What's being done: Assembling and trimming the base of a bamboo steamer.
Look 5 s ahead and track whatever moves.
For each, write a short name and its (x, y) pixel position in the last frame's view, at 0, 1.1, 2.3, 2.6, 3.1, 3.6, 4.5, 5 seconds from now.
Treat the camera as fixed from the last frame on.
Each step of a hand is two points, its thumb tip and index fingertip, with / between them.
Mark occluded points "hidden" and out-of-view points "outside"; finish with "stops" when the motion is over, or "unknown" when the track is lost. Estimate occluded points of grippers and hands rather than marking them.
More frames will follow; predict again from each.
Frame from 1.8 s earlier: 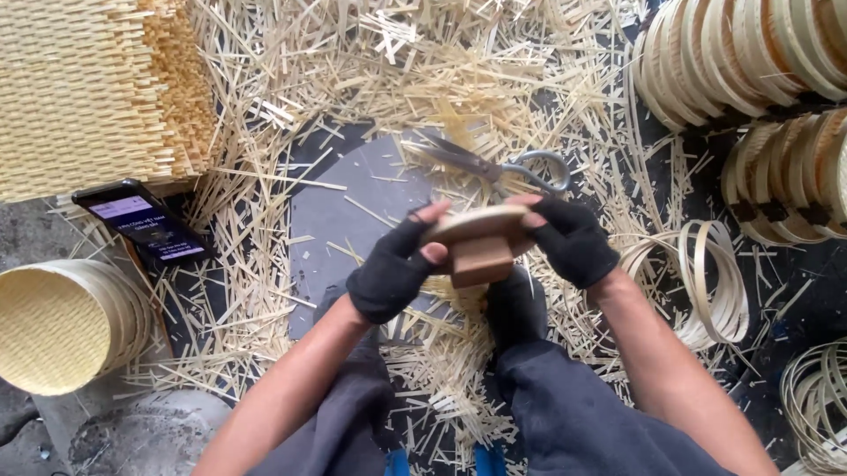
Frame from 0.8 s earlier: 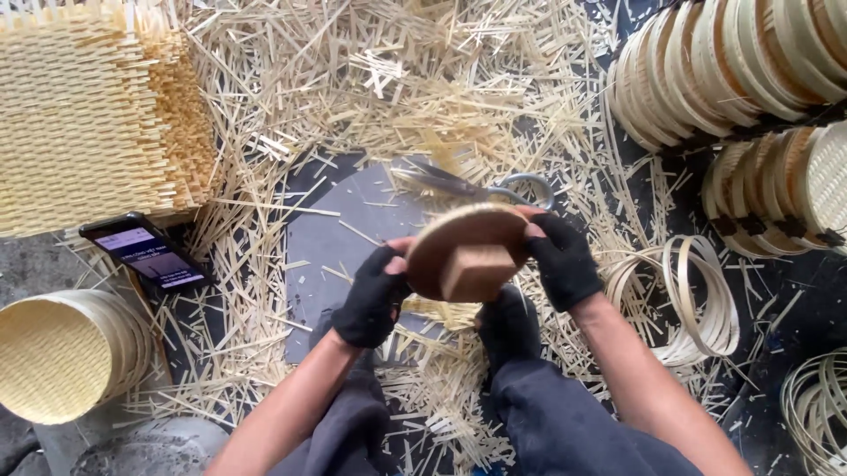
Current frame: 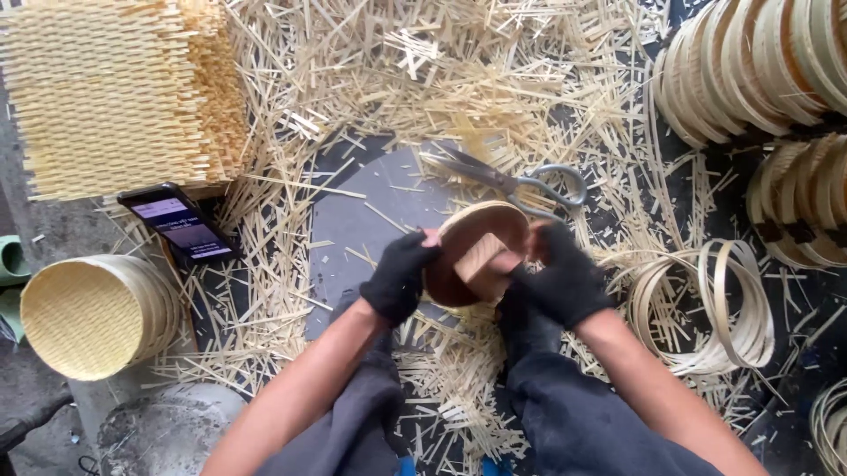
round wooden press with block handle: (478, 257) (500, 269) (567, 220) (584, 158) (537, 167) stops
round woven bamboo steamer base: (471, 214) (476, 214) (452, 270) (458, 259) (464, 265) (461, 259) (322, 245) (23, 346)
left hand: (437, 243)/(445, 242) (441, 240)/(446, 226) (406, 236)/(412, 228) (402, 252)/(406, 236) (405, 266)/(413, 242) (404, 268)/(406, 251) (260, 287)/(264, 275) (83, 392)/(60, 395)
right hand: (498, 262)/(528, 227) (465, 294)/(481, 252) (513, 238)/(521, 233) (567, 208)/(574, 212) (524, 250)/(517, 248) (523, 251)/(515, 241) (493, 297)/(489, 277) (498, 284)/(493, 271)

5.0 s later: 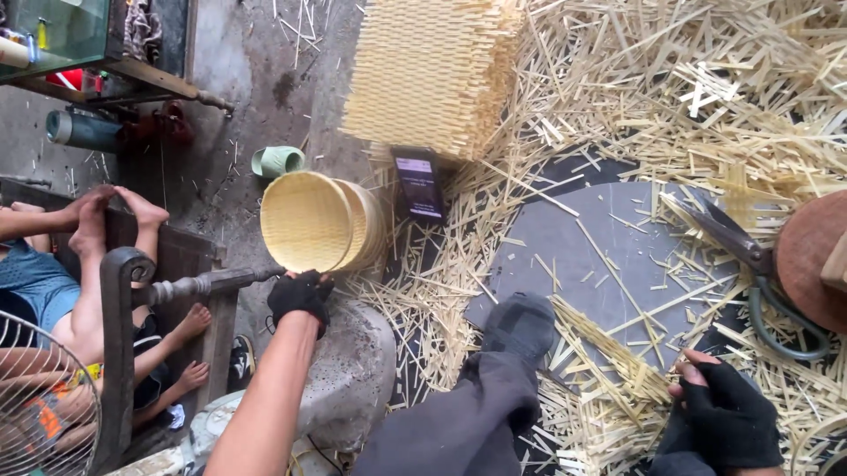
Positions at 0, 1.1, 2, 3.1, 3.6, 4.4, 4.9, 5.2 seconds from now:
round wooden press with block handle: (818, 264) (818, 264) outside (674, 295) (660, 293) stops
round woven bamboo steamer base: (307, 222) (324, 223) (335, 224) stops
square woven bamboo mat: hidden hidden (415, 62) (419, 51) (410, 50) (384, 54) (400, 68) (424, 63)
left hand: (315, 269)/(305, 264) (325, 268)/(319, 266) (351, 106)/(349, 81) (346, 74)/(341, 74) (352, 64)/(333, 49) (312, 64)/(312, 54) (344, 99)/(339, 96) (370, 104)/(369, 98)
right hand: (686, 372)/(685, 356) (691, 369)/(688, 350) (829, 267)/outside (739, 335)/(731, 344) (714, 341)/(704, 349) (707, 346)/(698, 352) (715, 345)/(706, 348) (717, 344)/(707, 347)

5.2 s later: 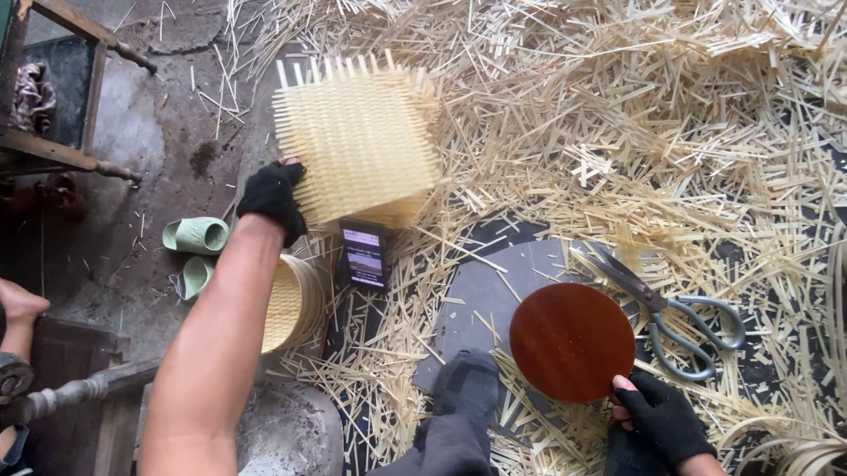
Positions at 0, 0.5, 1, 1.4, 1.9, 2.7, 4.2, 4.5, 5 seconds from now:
square woven bamboo mat: (355, 143) (367, 127) (509, 144) (564, 166) (572, 151) (731, 174) (566, 332) stops
square woven bamboo mat: hidden hidden (435, 144) (507, 202) (512, 193) (496, 185) (492, 174) stops
left hand: (301, 177)/(300, 171) (327, 150)/(328, 136) (492, 159)/(488, 155) (488, 254)/(488, 266) (486, 235)/(483, 234) (470, 235)/(477, 242) (508, 327)/(506, 328) (509, 328)/(507, 332) (508, 329)/(510, 334)
right hand: (619, 382)/(612, 386) (624, 373)/(634, 368) (499, 243)/(530, 182) (570, 236)/(578, 199) (592, 236)/(597, 199) (731, 297)/(741, 283) (645, 349)/(640, 344) (643, 347)/(639, 346) (645, 350)/(644, 350)

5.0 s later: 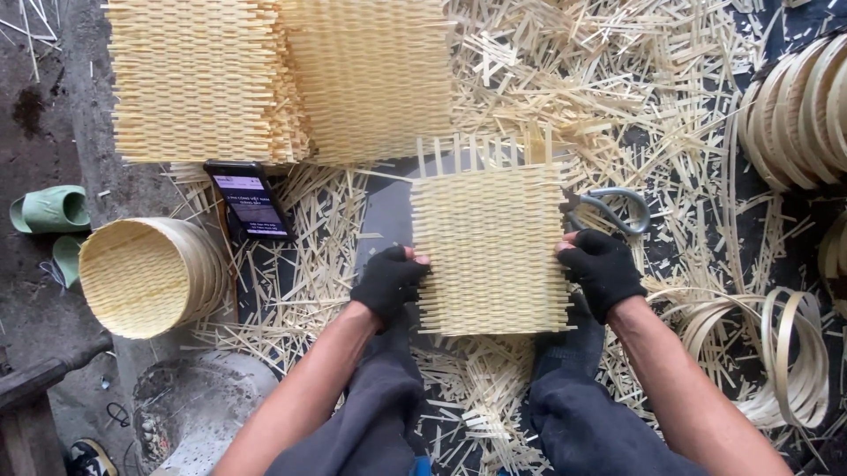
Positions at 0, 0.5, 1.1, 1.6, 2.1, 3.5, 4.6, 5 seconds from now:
large metal scissors: (592, 208) (592, 208) (598, 213) (717, 263) (725, 319) (638, 299) (620, 288) (629, 257)
left hand: (427, 259)/(431, 261) (417, 250)/(421, 255) (419, 263)/(416, 267) (432, 268)/(418, 267) (483, 290)/(468, 221) (495, 295)/(492, 237) stops
right hand: (560, 249)/(559, 247) (559, 249)/(560, 245) (609, 247)/(612, 206) (663, 310)/(676, 255) (717, 355)/(671, 284) (622, 307)/(601, 274) (608, 301)/(587, 265) (615, 265)/(592, 234)

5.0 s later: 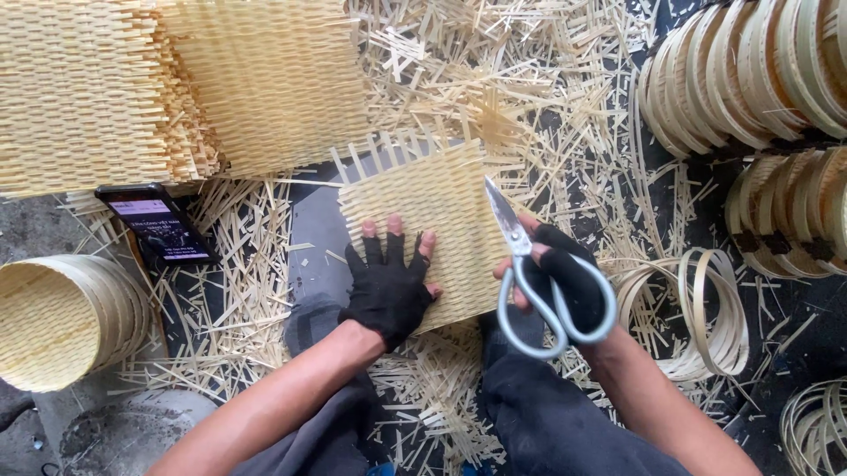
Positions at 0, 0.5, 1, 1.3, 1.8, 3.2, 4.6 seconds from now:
large metal scissors: (524, 254) (520, 244) (546, 279) (532, 281) (547, 301) (543, 314) (547, 342)
square woven bamboo mat: (426, 238) (425, 238) (430, 235) (427, 237) (427, 234) (425, 233) (461, 222)
left hand: (439, 291)/(429, 234) (440, 290)/(431, 234) (441, 290)/(431, 232) (439, 292)/(429, 235) (438, 290)/(428, 233) (438, 286)/(429, 231) (387, 270)/(398, 256)
right hand: (540, 248)/(519, 217) (535, 239)/(511, 206) (563, 273)/(538, 243) (552, 274)/(525, 241) (559, 296)/(535, 266) (561, 308)/(541, 277) (548, 315)/(543, 319)

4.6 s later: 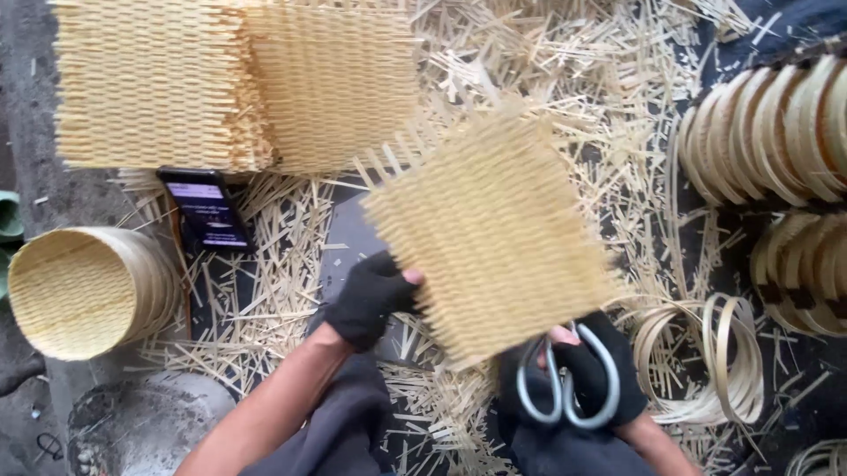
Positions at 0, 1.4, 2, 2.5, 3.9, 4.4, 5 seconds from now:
large metal scissors: (561, 364) (569, 333) (556, 282) (558, 247) (578, 318) (596, 355) (604, 292)
square woven bamboo mat: (492, 235) (457, 243) (455, 246) (455, 245) (456, 243) (455, 241) (458, 249)
left hand: (416, 272)/(425, 261) (448, 303)/(448, 248) (447, 306)/(449, 250) (447, 305)/(449, 250) (448, 305)/(448, 249) (447, 303)/(447, 247) (442, 308)/(445, 253)
right hand: (565, 336)/(559, 340) (582, 339)/(563, 299) (576, 280)/(553, 244) (578, 243)/(555, 216) (597, 319)/(565, 282) (614, 356)/(582, 320) (582, 287)/(599, 252)

